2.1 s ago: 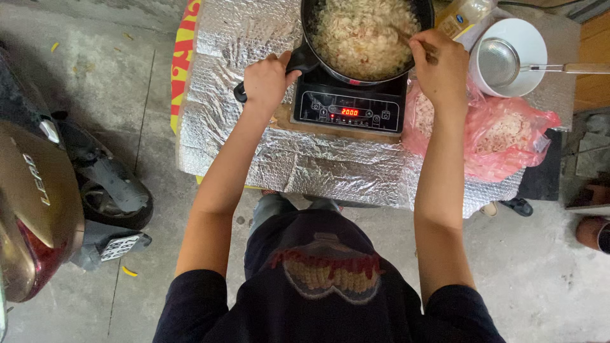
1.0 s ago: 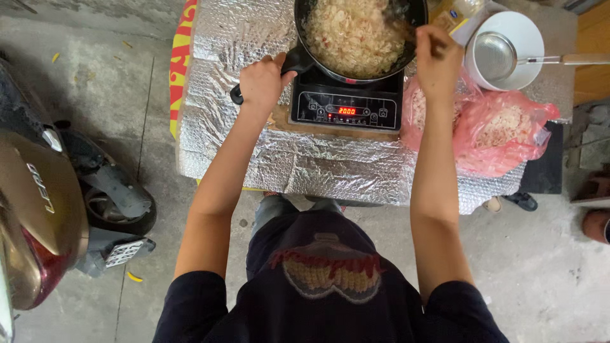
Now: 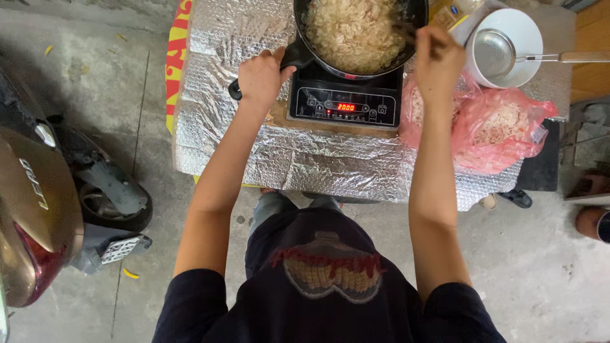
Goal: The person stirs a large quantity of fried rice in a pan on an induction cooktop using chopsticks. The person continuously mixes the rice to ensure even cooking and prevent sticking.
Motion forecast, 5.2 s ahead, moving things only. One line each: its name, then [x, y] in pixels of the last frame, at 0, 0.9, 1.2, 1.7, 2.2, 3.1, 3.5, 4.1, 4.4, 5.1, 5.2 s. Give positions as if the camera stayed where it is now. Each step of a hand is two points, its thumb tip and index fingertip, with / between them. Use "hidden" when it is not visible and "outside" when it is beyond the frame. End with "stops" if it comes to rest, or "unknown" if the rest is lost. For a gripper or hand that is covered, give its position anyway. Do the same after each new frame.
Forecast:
pair of long brown wooden chopsticks: [417, 36] [430, 33] [408, 40] [441, 30] [386, 42] [394, 51] [411, 20] [407, 27] [426, 34] [409, 49] [402, 52]
right hand: [423, 33]/[419, 32] [440, 22]/[438, 23] [424, 21]/[419, 23] [468, 18]/[461, 21] [400, 33]/[394, 37] [398, 35]/[403, 45] [424, 10]/[420, 15] [431, 15]/[424, 19] [451, 17]/[445, 20] [436, 31]/[428, 35] [430, 32]/[424, 35]

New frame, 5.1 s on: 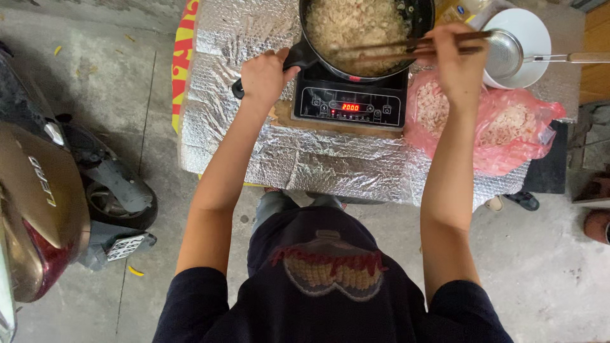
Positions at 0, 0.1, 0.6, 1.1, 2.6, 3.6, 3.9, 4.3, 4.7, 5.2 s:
pair of long brown wooden chopsticks: [413, 49] [406, 52] [442, 39] [404, 30] [395, 26] [409, 25] [413, 24] outside outside outside
left hand: [298, 70]/[283, 54] [298, 70]/[284, 52] [298, 71]/[284, 55] [297, 71]/[281, 57] [299, 70]/[282, 58] [299, 76]/[284, 61] [299, 75]/[283, 60] [301, 76]/[282, 65] [302, 76]/[283, 68] [301, 76]/[287, 57]
right hand: [440, 31]/[432, 35] [435, 32]/[428, 35] [456, 27]/[450, 29] [427, 19]/[423, 21] [410, 19]/[405, 24] unknown

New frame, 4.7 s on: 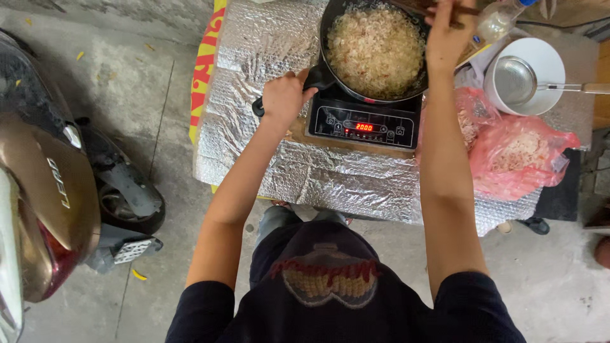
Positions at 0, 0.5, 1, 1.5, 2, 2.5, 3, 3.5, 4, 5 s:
pair of long brown wooden chopsticks: [431, 10] [421, 17] [413, 12] [440, 21] [403, 62] [419, 49] [400, 65] [430, 60] [395, 40] [444, 54]
left hand: [316, 91]/[298, 83] [315, 91]/[303, 73] [315, 91]/[302, 73] [317, 90]/[298, 84] [316, 88]/[302, 74] stops
right hand: outside/[445, 1] outside [431, 0]/[425, 9] [457, 5]/[453, 17] [410, 46]/[411, 49] [422, 50]/[425, 51] [422, 54]/[419, 57] [439, 56]/[438, 58] [402, 46]/[401, 42] [456, 46]/[453, 48]

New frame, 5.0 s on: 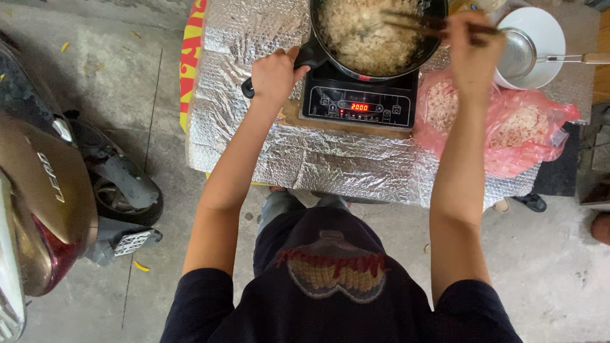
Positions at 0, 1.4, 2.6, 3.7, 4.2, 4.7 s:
pair of long brown wooden chopsticks: [440, 28] [434, 55] [393, 35] [416, 33] [377, 24] [414, 40]
right hand: [453, 18]/[450, 20] [443, 37]/[441, 41] [388, 48]/[391, 45] [425, 32]/[423, 34] [385, 29]/[384, 27] [423, 26]/[426, 32]

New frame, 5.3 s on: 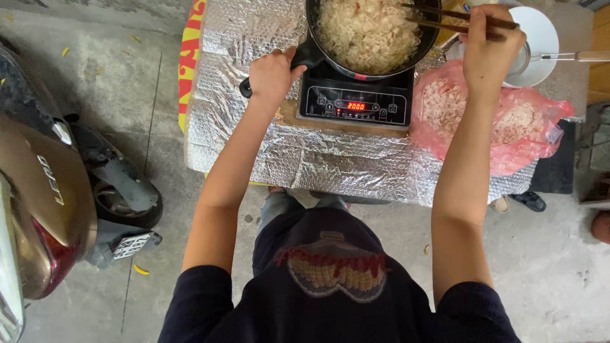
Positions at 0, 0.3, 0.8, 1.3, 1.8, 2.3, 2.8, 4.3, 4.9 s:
pair of long brown wooden chopsticks: [459, 23] [418, 34] [462, 32] [441, 41] [451, 34] [412, 33] [456, 19] [390, 35] [395, 20]
right hand: [475, 14]/[472, 17] [434, 26]/[430, 27] [481, 13]/[477, 15] [450, 26]/[447, 26] [475, 17]/[470, 19] [427, 23]/[425, 26] [470, 11]/[467, 16] [398, 17]/[398, 23] [407, 13]/[404, 17]

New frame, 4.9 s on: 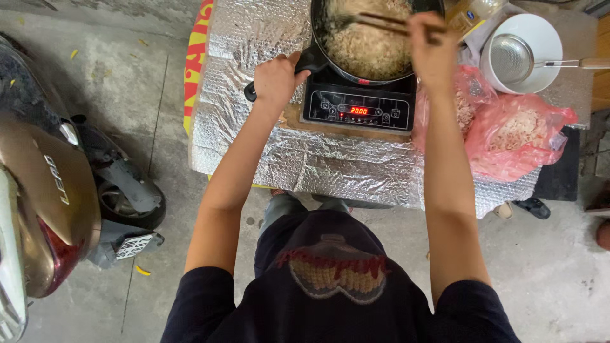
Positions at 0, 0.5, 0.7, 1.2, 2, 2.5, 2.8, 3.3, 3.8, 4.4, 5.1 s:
pair of long brown wooden chopsticks: [400, 27] [412, 39] [394, 41] [440, 20] [385, 22] [401, 51] [397, 45] [436, 26] [435, 45] [444, 42] [407, 23]
right hand: [412, 20]/[409, 24] [422, 30]/[421, 33] [412, 32]/[409, 37] [454, 21]/[452, 20] [388, 29]/[387, 24] [409, 36]/[409, 39] [419, 27]/[415, 30] [448, 18]/[446, 21] [464, 19]/[459, 25] [454, 31]/[454, 28] [411, 28]/[411, 27]

